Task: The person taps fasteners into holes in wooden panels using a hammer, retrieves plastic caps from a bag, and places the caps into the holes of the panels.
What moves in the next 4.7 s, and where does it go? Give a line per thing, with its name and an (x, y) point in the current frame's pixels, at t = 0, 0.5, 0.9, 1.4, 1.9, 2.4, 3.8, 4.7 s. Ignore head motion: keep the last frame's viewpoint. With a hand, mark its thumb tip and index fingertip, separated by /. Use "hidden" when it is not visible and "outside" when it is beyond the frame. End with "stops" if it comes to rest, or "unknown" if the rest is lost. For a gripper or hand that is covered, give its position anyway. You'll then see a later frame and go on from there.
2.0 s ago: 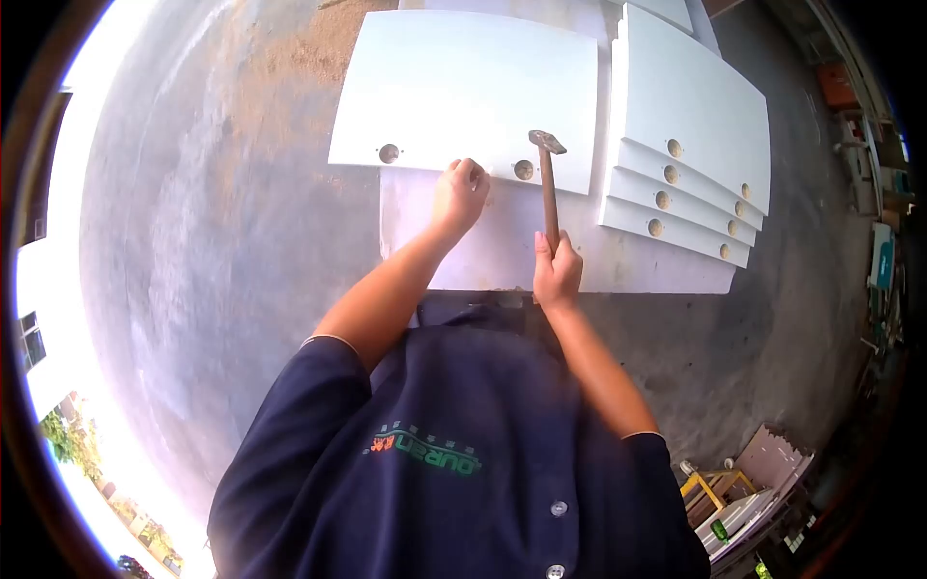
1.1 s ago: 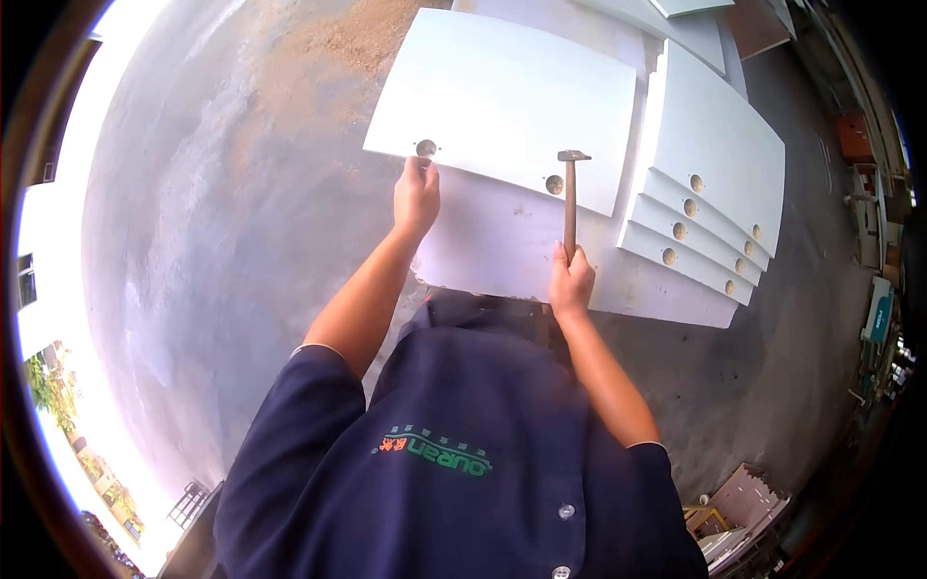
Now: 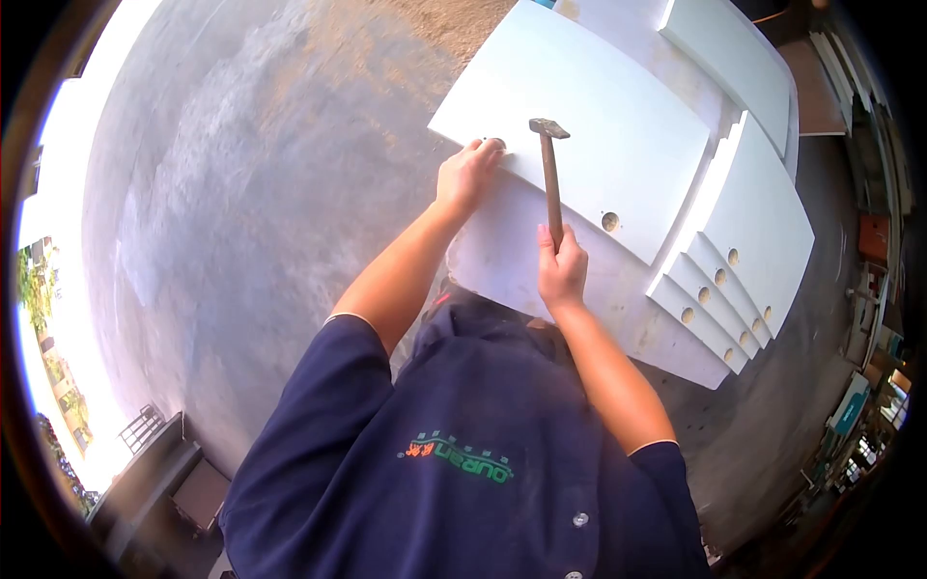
wooden-handled hammer: (552, 185) (533, 191) (538, 180) (535, 186) (523, 178) (509, 182) (602, 261) (510, 175)
handful of small white plastic plugs: hidden (468, 159) (464, 162) (467, 143) (468, 143) hidden hidden (381, 337)
left hand: (498, 154)/(500, 151) (473, 163)/(467, 159) (464, 168)/(457, 165) (474, 143)/(466, 141) (475, 142)/(466, 141) (466, 144)/(458, 143) (492, 178)/(486, 142) (378, 331)/(375, 327)
right hand: (541, 228)/(548, 244) (532, 229)/(541, 244) (531, 228)/(539, 244) (532, 225)/(542, 241) (521, 217)/(532, 235) (510, 215)/(525, 230) (587, 294)/(587, 311) (508, 215)/(519, 230)

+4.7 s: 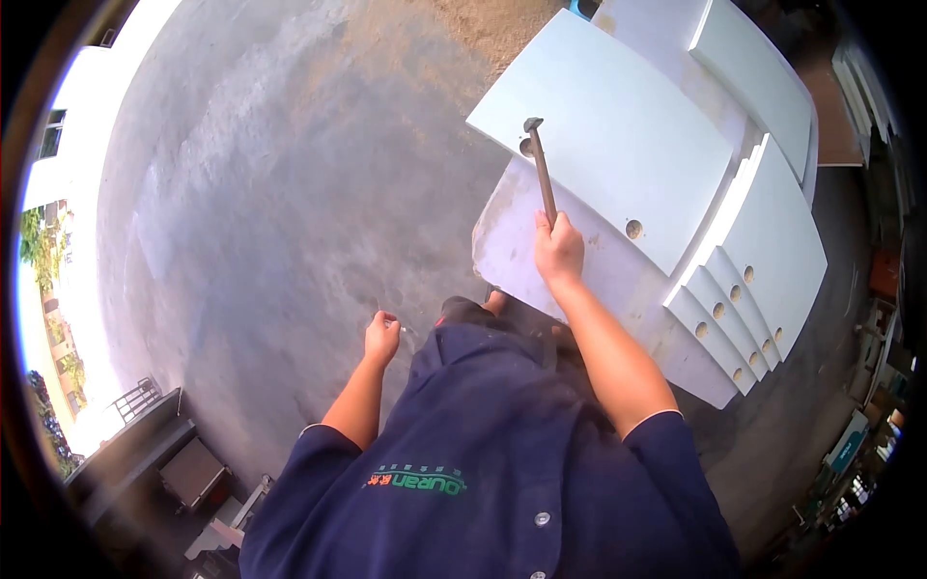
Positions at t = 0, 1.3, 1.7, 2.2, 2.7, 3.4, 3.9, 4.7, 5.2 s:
wooden-handled hammer: (543, 174) (674, 365) (683, 380) (719, 417) (724, 412) (655, 286) (653, 279) (659, 263) (633, 265)
handful of small white plastic plugs: (397, 327) hidden hidden hidden hidden hidden (462, 328) (462, 321) (457, 321)
left hand: (395, 321)/(392, 317) (551, 203)/(548, 157) (561, 202)/(554, 166) (641, 279)/(648, 236) (645, 279)/(649, 240) (520, 331)/(521, 317) (456, 326)/(457, 318) (457, 317)/(458, 311) (451, 323)/(452, 315)
right hand: (539, 212)/(548, 228) (648, 382)/(636, 395) (658, 400)/(648, 413) (698, 430)/(687, 439) (702, 426)/(692, 435) (652, 320)/(652, 331) (644, 313)/(642, 322) (649, 298)/(646, 310) (628, 299)/(628, 309)

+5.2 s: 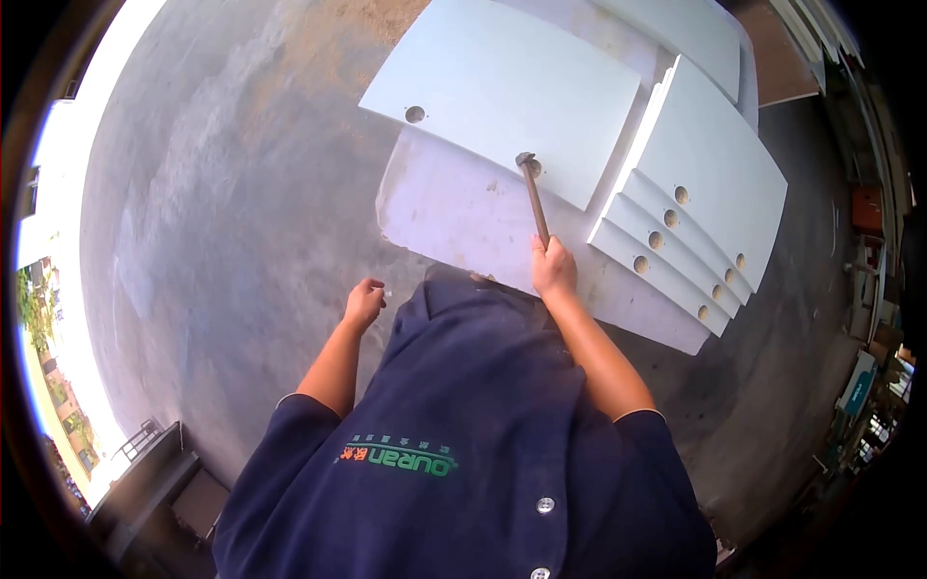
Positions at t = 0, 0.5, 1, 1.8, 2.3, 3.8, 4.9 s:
wooden-handled hammer: (536, 203) (475, 155) (453, 146) (428, 136) (508, 151) (672, 225) (694, 247)
handful of small white plastic plugs: (385, 292) (379, 313) (380, 354) (386, 359) (394, 271) (515, 272) (513, 269)
left hand: (378, 294)/(381, 288) (371, 312)/(374, 306) (373, 353)/(376, 348) (377, 358)/(380, 352) (391, 275)/(395, 264) (514, 277)/(515, 267) (513, 271)/(515, 262)
right hand: (535, 237)/(543, 250) (482, 190)/(494, 209) (455, 178)/(471, 190) (437, 163)/(456, 174) (511, 191)/(518, 215) (660, 254)/(656, 273) (678, 274)/(672, 289)

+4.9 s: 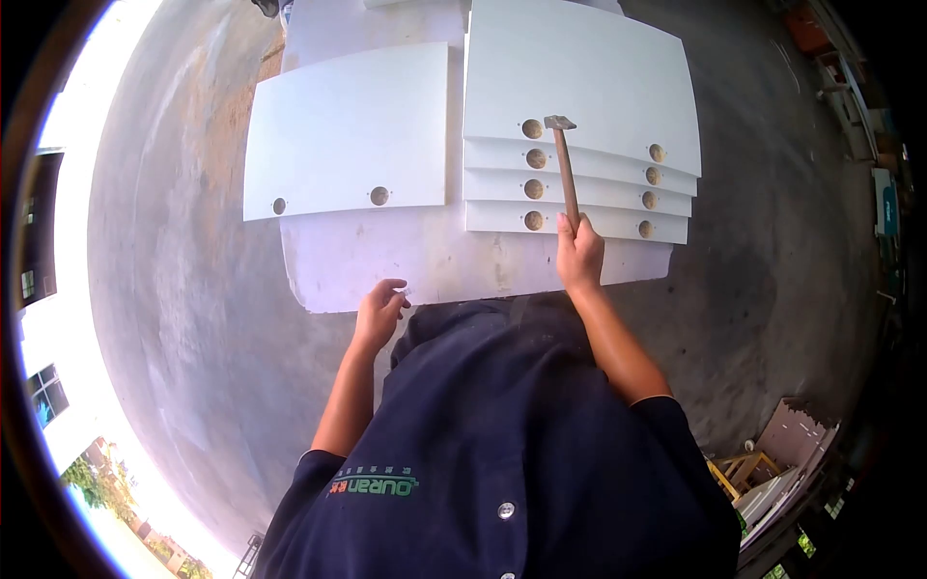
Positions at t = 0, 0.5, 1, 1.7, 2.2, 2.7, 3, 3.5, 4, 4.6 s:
wooden-handled hammer: (566, 177) (542, 197) (566, 203) (554, 216) (544, 229) (543, 258) (560, 257) (566, 259) (568, 227) (659, 233)
left hand: (401, 296)/(404, 285) (399, 293)/(402, 283) (402, 289)/(406, 278) (404, 285)/(408, 276) (404, 278)/(408, 268) (405, 281)/(409, 272) (406, 284)/(409, 275) (409, 284)/(413, 274) stops
right hand: (559, 216)/(567, 232) (540, 233)/(551, 248) (562, 233)/(569, 249) (552, 250)/(559, 261) (544, 258)/(554, 271) (550, 287)/(560, 297) (559, 287)/(567, 296) (567, 291)/(574, 301) (567, 262)/(574, 276) (644, 259)/(640, 274)

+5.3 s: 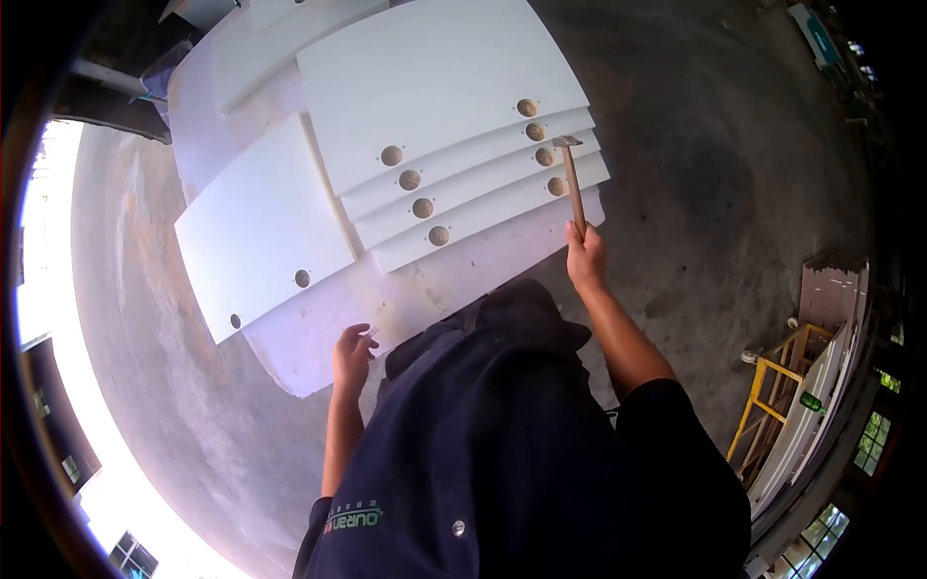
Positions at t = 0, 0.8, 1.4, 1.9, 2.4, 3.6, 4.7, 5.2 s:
wooden-handled hammer: (574, 188) (546, 173) (568, 164) (572, 161) (584, 157) (579, 225) (541, 217) (382, 248)
handful of small white plastic plugs: (368, 336) hidden hidden hidden hidden hidden hidden (263, 284)
left hand: (366, 339)/(368, 328) (362, 338)/(365, 327) (366, 341)/(368, 329) (365, 339)/(368, 327) (366, 335)/(368, 324) (364, 333)/(368, 322) (369, 335)/(363, 326) (266, 282)/(265, 287)
right hand: (567, 223)/(572, 236) (547, 207)/(556, 223) (564, 198)/(572, 215) (567, 195)/(571, 211) (575, 192)/(579, 208) (575, 252)/(580, 268) (544, 256)/(549, 262) (398, 283)/(413, 293)

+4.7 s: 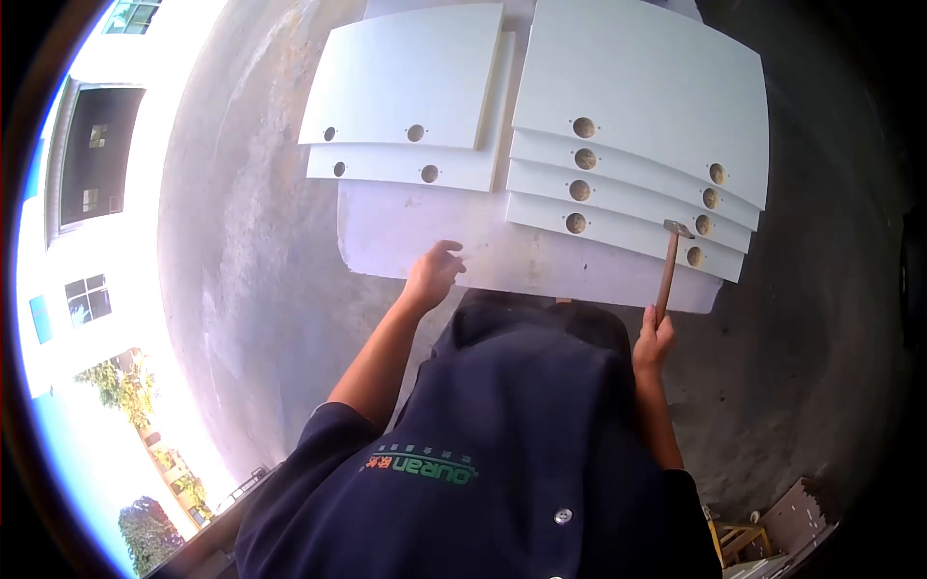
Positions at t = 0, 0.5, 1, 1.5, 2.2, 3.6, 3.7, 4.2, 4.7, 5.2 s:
wooden-handled hammer: (668, 272) (527, 199) (470, 172) (429, 143) (441, 167) (422, 153) (419, 150) (422, 161) (418, 162) (425, 155)
handful of small white plastic plugs: hidden (393, 155) hidden hidden (365, 161) (391, 135) (391, 135) (382, 144) (353, 183) (364, 166)
left hand: (459, 262)/(458, 251) (397, 155)/(393, 158) (411, 129)/(409, 129) (407, 134)/(407, 133) (373, 158)/(370, 158) (393, 133)/(393, 132) (393, 133)/(393, 132) (388, 144)/(388, 142) (361, 178)/(362, 177) (373, 164)/(371, 163)
right hand: (648, 306)/(646, 313) (520, 238)/(525, 256) (459, 208)/(460, 229) (413, 176)/(424, 194) (433, 200)/(445, 215) (413, 184)/(427, 202) (410, 181)/(424, 198) (417, 195)/(430, 211) (411, 193)/(424, 207) (416, 187)/(432, 204)

